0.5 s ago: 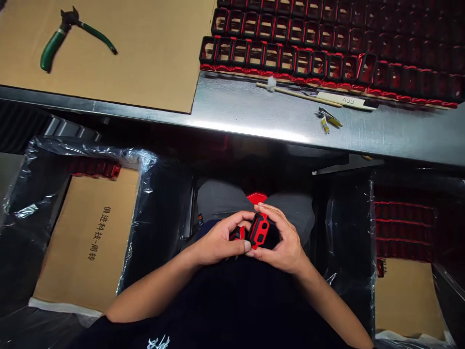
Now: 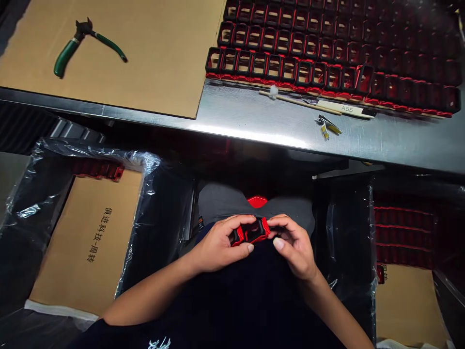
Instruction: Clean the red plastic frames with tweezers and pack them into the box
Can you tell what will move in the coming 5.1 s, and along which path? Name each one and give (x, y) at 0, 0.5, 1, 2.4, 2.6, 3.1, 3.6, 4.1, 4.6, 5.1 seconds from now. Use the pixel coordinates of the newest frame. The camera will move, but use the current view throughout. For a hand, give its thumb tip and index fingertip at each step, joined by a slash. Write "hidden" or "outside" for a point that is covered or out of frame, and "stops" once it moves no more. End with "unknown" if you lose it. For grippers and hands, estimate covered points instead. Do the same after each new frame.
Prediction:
red and black plastic frame: (256, 230) (252, 229) (251, 233) (256, 234) (256, 233) (255, 235) (256, 237) (246, 230) (240, 234) (250, 236)
red and black plastic frame: (237, 236) (232, 234) (238, 238) (239, 236) (239, 235) (239, 237) (239, 237) (229, 234) (224, 236) (233, 235)
small metal tweezers with yellowish grips: (327, 126) (327, 126) (327, 126) (327, 126) (327, 126) (327, 126) (327, 126) (327, 126) (286, 240) (278, 250)
left hand: (252, 245)/(257, 222) (253, 249)/(251, 209) (259, 253)/(255, 210) (257, 258)/(261, 218) (256, 257)/(259, 216) (255, 256)/(261, 218) (255, 256)/(263, 218) (257, 248)/(250, 204) (263, 260)/(261, 213) (264, 263)/(265, 217)
right hand: (272, 243)/(265, 225) (258, 249)/(257, 245) (257, 246)/(253, 249) (266, 234)/(261, 236) (272, 228)/(268, 236) (264, 237)/(265, 243) (265, 236)/(269, 244) (323, 144)/(344, 126) (295, 242)/(289, 233) (275, 258)/(269, 259)

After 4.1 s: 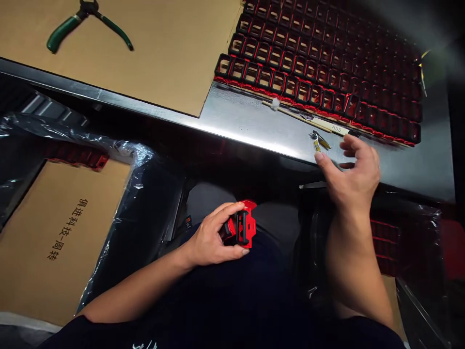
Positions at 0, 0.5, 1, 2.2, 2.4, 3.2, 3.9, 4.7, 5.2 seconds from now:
red and black plastic frame: (245, 228) (251, 237) (253, 241) (251, 240) (249, 237) (229, 224) (237, 238) (250, 239) (251, 242)
red and black plastic frame: (227, 231) (234, 238) (235, 240) (233, 240) (231, 237) (216, 230) (222, 242) (234, 245) (234, 247)
small metal tweezers with yellowish grips: (319, 142) (276, 242) (269, 250) (261, 252) (261, 248) (268, 226) (327, 144) stops
left hand: (247, 250)/(245, 206) (253, 261)/(255, 215) (254, 264)/(258, 219) (252, 264)/(256, 220) (250, 264)/(251, 218) (227, 256)/(239, 208) (240, 265)/(235, 218) (242, 251)/(255, 217) (250, 258)/(250, 211)
right hand: (315, 156)/(334, 143) (284, 245)/(280, 235) (265, 259)/(259, 260) (261, 262)/(256, 260) (262, 255)/(257, 256) (275, 232)/(281, 229) (280, 212)/(279, 207) (256, 246)/(251, 236) (260, 241)/(249, 237)

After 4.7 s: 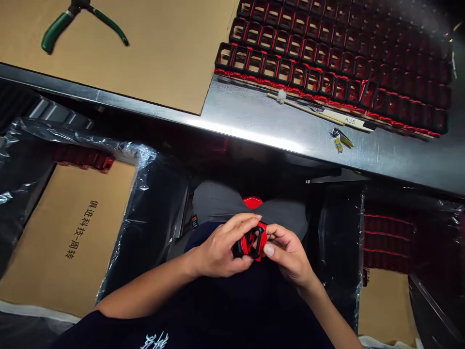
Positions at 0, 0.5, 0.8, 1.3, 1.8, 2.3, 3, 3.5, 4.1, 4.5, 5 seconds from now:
red and black plastic frame: (256, 241) (258, 245) (262, 239) (255, 236) (247, 234) (251, 236) (255, 234) (259, 231) (266, 230) (265, 231) (275, 229)
red and black plastic frame: (240, 247) (241, 251) (239, 244) (240, 237) (232, 250) (233, 252) (233, 252) (236, 235) (245, 229) (244, 229) (236, 228)
left hand: (249, 252)/(262, 219) (257, 260)/(257, 214) (250, 254)/(261, 215) (252, 256)/(257, 225) (234, 221)/(257, 239) (240, 224)/(256, 247) (242, 220)/(262, 240) (252, 225)/(249, 228) (256, 242)/(256, 236) (257, 243)/(257, 236) (241, 216)/(250, 216)
right hand: (263, 249)/(257, 238) (268, 243)/(256, 238) (265, 249)/(263, 240) (255, 250)/(248, 245) (261, 248)/(264, 221) (252, 256)/(254, 228) (256, 249)/(255, 229) (271, 232)/(258, 229) (269, 237)/(263, 217) (268, 238)/(263, 218) (280, 234)/(272, 221)

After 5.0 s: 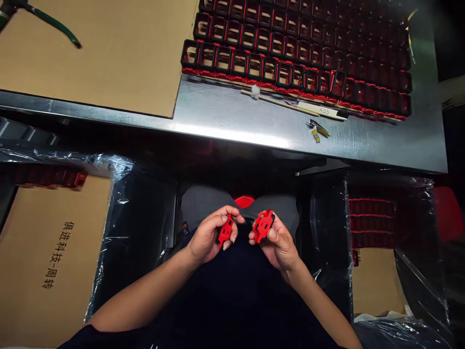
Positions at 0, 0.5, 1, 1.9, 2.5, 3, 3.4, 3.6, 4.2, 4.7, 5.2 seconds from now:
red and black plastic frame: (263, 226) (262, 231) (260, 231) (263, 238) (261, 236) (257, 234) (260, 234) (255, 232) (249, 231) (409, 240) (362, 259)
red and black plastic frame: (225, 231) (227, 239) (231, 234) (239, 244) (236, 243) (233, 237) (237, 239) (232, 235) (230, 235) (231, 221) (237, 220)
left hand: (229, 218)/(238, 216) (237, 224)/(242, 223) (248, 245)/(249, 213) (258, 254)/(260, 215) (254, 253)/(259, 215) (254, 254)/(256, 215) (254, 252)/(255, 219) (252, 249)/(251, 217) (251, 250)/(248, 218) (239, 224)/(241, 211) (242, 212)/(246, 208)
right hand: (267, 231)/(261, 218) (269, 233)/(251, 220) (265, 229)/(247, 222) (267, 234)/(253, 241) (263, 233)/(246, 232) (264, 234)/(244, 226) (266, 237)/(246, 233) (264, 236)/(244, 227) (259, 237)/(244, 226) (392, 233)/(395, 230) unknown

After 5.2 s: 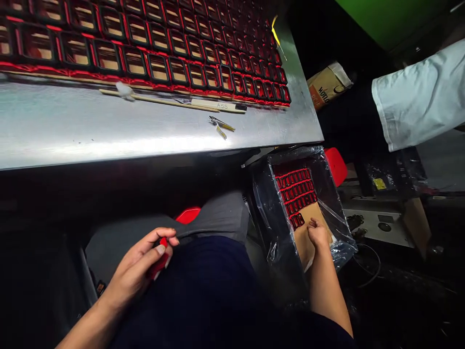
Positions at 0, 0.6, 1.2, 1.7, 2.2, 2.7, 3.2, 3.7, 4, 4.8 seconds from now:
red and black plastic frame: (161, 254) (156, 263) (164, 264) (170, 266) (171, 264) (170, 265) (170, 264) (173, 263) (177, 270) (179, 269)
left hand: (164, 242)/(173, 232) (140, 253)/(160, 236) (169, 290)/(173, 233) (165, 291)/(169, 234) (185, 283)/(170, 241) (173, 279)/(153, 242) (173, 273)/(159, 242) (171, 271)/(152, 247) (174, 279)/(156, 253) (170, 294)/(163, 247)

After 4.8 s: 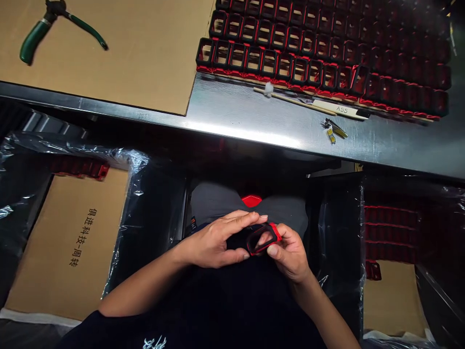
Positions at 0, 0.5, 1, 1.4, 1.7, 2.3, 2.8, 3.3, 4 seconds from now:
red and black plastic frame: (263, 238) (250, 236) (247, 235) (252, 237) (251, 240) (246, 241) (255, 246) (251, 246) (251, 244)
small metal tweezers with yellowish grips: (333, 130) (333, 130) (333, 130) (333, 130) (333, 130) (330, 163) (272, 256) (265, 258) (259, 260)
left hand: (248, 252)/(264, 215) (255, 259)/(255, 220) (245, 266)/(248, 217) (254, 262)/(250, 222) (249, 253)/(252, 223) (252, 261)/(250, 215) (259, 270)/(263, 221) (256, 267)/(260, 222) (253, 276)/(260, 220)
right hand: (269, 249)/(267, 244) (255, 246)/(251, 248) (271, 232)/(269, 226) (261, 240)/(259, 228) (263, 228)/(260, 222) (325, 172)/(329, 162) (268, 265)/(260, 265) (263, 265)/(254, 265) (259, 270)/(256, 273)

